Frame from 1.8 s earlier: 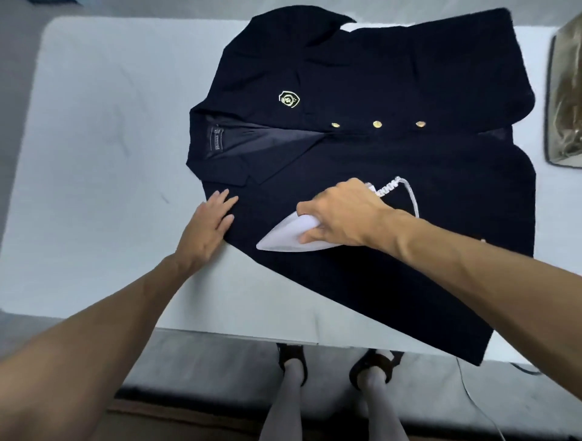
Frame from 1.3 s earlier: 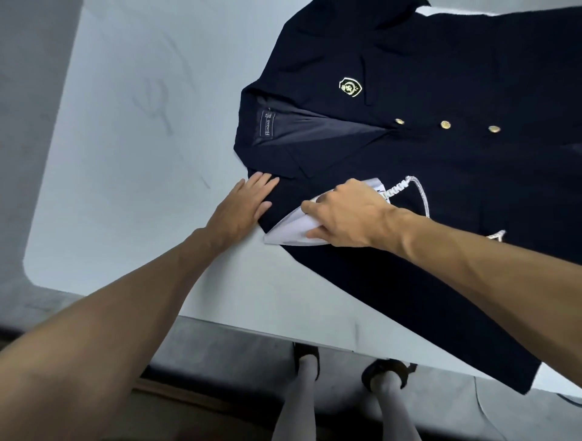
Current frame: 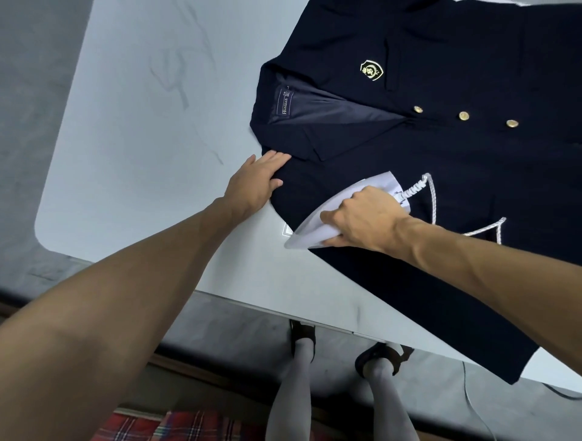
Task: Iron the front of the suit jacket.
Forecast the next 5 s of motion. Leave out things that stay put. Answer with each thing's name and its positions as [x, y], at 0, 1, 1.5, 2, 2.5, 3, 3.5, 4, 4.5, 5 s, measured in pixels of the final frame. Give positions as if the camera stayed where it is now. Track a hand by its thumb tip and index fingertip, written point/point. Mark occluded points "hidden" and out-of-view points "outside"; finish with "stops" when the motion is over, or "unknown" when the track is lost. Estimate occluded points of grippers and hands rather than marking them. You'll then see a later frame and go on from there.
white electric iron: [346, 211] [345, 209] [325, 194] [323, 199] [322, 191] [356, 212] [356, 219] [394, 255] [396, 259] [429, 276]
left hand: [275, 176]/[288, 152] [309, 172]/[313, 149] [281, 162]/[286, 125] [282, 163]/[286, 123] [282, 163]/[292, 132] [301, 172]/[299, 140] [315, 183]/[328, 160] [324, 189]/[333, 162] [342, 200]/[349, 173] [352, 213]/[358, 182]
right hand: [318, 236]/[326, 212] [311, 226]/[321, 211] [295, 200]/[319, 187] [289, 216]/[310, 200] [289, 211]/[313, 195] [320, 237]/[343, 220] [322, 246]/[339, 225] [359, 283]/[377, 265] [363, 289]/[378, 267] [393, 301]/[411, 284]

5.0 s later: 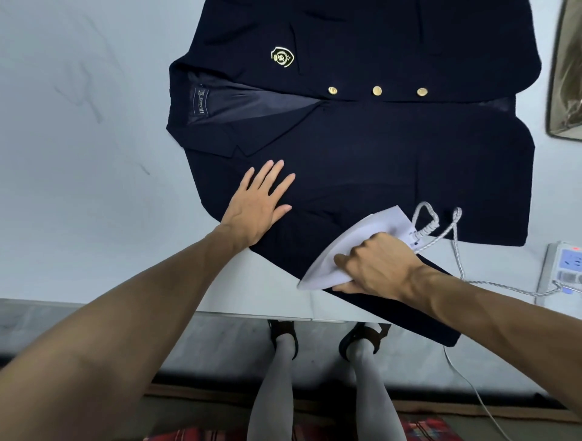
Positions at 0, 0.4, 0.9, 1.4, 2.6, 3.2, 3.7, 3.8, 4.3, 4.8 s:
white electric iron: [361, 250] [330, 252] [378, 260] [363, 248] [424, 279] [418, 277] [438, 283] [429, 286] [472, 277] [519, 266]
left hand: [286, 202]/[287, 170] [303, 209]/[303, 176] [304, 209]/[302, 175] [323, 215]/[329, 188] [339, 226]/[355, 224] [361, 252]/[374, 224] [361, 250]/[375, 224] [359, 249]/[374, 224] [357, 246]/[375, 226] [394, 282]/[413, 255]
right hand: [330, 280]/[348, 261] [300, 290]/[310, 267] [357, 296]/[377, 274] [330, 272]/[350, 252] [402, 308]/[419, 293] [392, 306]/[409, 288] [408, 316]/[430, 298] [399, 321]/[416, 304] [438, 295]/[452, 273] [541, 233]/[537, 234]

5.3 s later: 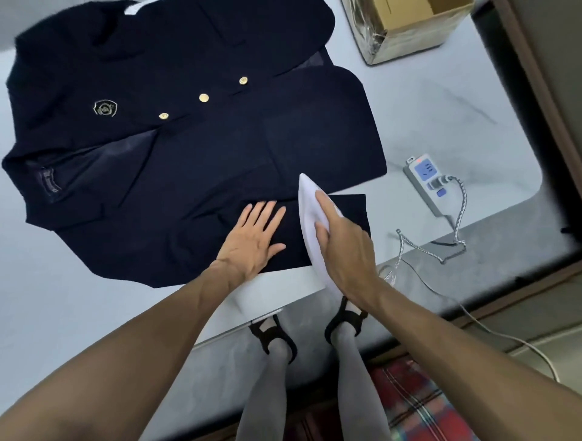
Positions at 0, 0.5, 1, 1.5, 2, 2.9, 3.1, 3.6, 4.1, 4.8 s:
white electric iron: [326, 235] [350, 224] [335, 220] [369, 216] [356, 219] [368, 210] [369, 210] [325, 230] [375, 219] [337, 185]
left hand: [283, 240]/[279, 207] [285, 239]/[280, 206] [295, 227]/[288, 202] [294, 234]/[300, 203] [305, 229]/[284, 192] [306, 229]/[285, 192] [306, 229]/[285, 192] [277, 224]/[260, 192] [280, 228]/[260, 193] [263, 234]/[264, 206]
right hand: [320, 217]/[319, 184] [346, 207]/[342, 177] [336, 219]/[325, 184] [366, 193]/[364, 164] [356, 198]/[348, 172] [366, 185]/[354, 159] [367, 185]/[359, 159] [322, 233]/[313, 199] [376, 195]/[376, 168] [323, 150]/[329, 138]

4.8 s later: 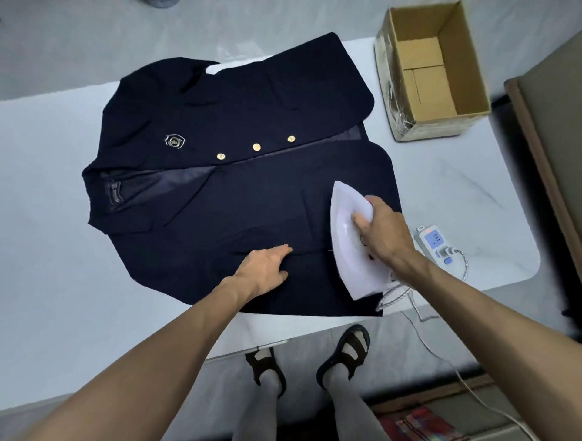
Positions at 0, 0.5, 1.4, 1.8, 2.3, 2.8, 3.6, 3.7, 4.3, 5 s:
white electric iron: [359, 241] [322, 179] [374, 171] [339, 166] [297, 179] [283, 161] [299, 139] [298, 139] [286, 167] [343, 155]
navy suit jacket: [247, 173] [247, 173] [247, 173] [247, 173] [247, 173] [247, 173] [243, 172] [244, 176] [232, 220] [247, 220]
left hand: [286, 269]/[290, 244] [269, 223]/[242, 193] [283, 226]/[246, 191] [257, 207]/[234, 186] [204, 190]/[191, 175] [180, 176]/[160, 155] [217, 172]/[223, 161] [218, 179]/[228, 170] [189, 138]/[172, 126] [290, 196]/[283, 171]
right hand: [353, 211]/[358, 201] [313, 164]/[308, 141] [377, 150]/[379, 130] [330, 147]/[330, 128] [288, 163]/[283, 145] [281, 141]/[288, 135] [293, 120]/[300, 117] [292, 118]/[300, 115] [272, 145]/[280, 138] [345, 127]/[348, 133]

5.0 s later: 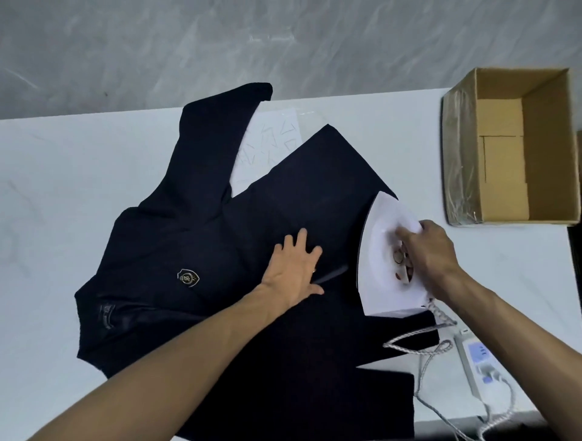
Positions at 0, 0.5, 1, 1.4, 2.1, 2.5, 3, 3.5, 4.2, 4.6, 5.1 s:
white electric iron: [391, 257] [422, 280] [371, 286] [370, 290] [370, 290] [370, 290] [370, 290] [370, 290] [370, 290] [369, 284] [232, 216]
navy suit jacket: [268, 314] [263, 335] [264, 339] [259, 333] [229, 317] [248, 322] [261, 328] stops
left hand: [318, 280]/[314, 247] [334, 322]/[340, 318] [233, 213]/[205, 197] [196, 165]/[182, 173] [184, 112]/[212, 121] [241, 95]/[248, 88] [197, 179]/[194, 191] [221, 213]/[199, 186] [259, 229]/[253, 196] [227, 245]/[208, 219] [174, 236]/[140, 215]
right hand: [401, 229]/[402, 234] [429, 250]/[434, 251] [367, 271]/[382, 250] [249, 164]/[253, 163] [225, 71]/[223, 64] [342, 102]/[339, 94] [261, 155]/[257, 144] [238, 195]/[231, 165] [333, 215]/[348, 196] [369, 277]/[385, 285] [216, 209]/[232, 195]

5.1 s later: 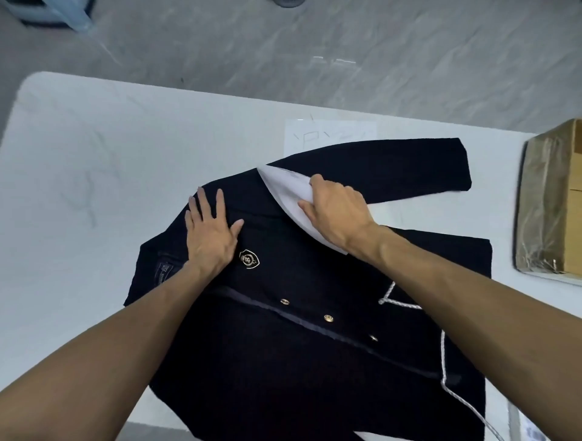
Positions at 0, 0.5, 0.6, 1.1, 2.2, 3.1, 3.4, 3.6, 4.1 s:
white electric iron: [307, 208] [263, 205] [263, 204] [247, 200] [261, 199] [273, 202] [292, 196] [302, 189] [259, 203]
left hand: [239, 217]/[213, 190] [205, 209]/[186, 196] [209, 207]/[187, 196] [203, 214]/[185, 197] stops
right hand: [300, 197]/[315, 188] [242, 195]/[224, 170] [245, 196]/[221, 171] [225, 189]/[208, 168] [250, 185]/[227, 161] [260, 188]/[241, 165] [279, 176]/[263, 153] [288, 165]/[276, 143] [237, 191]/[221, 170]

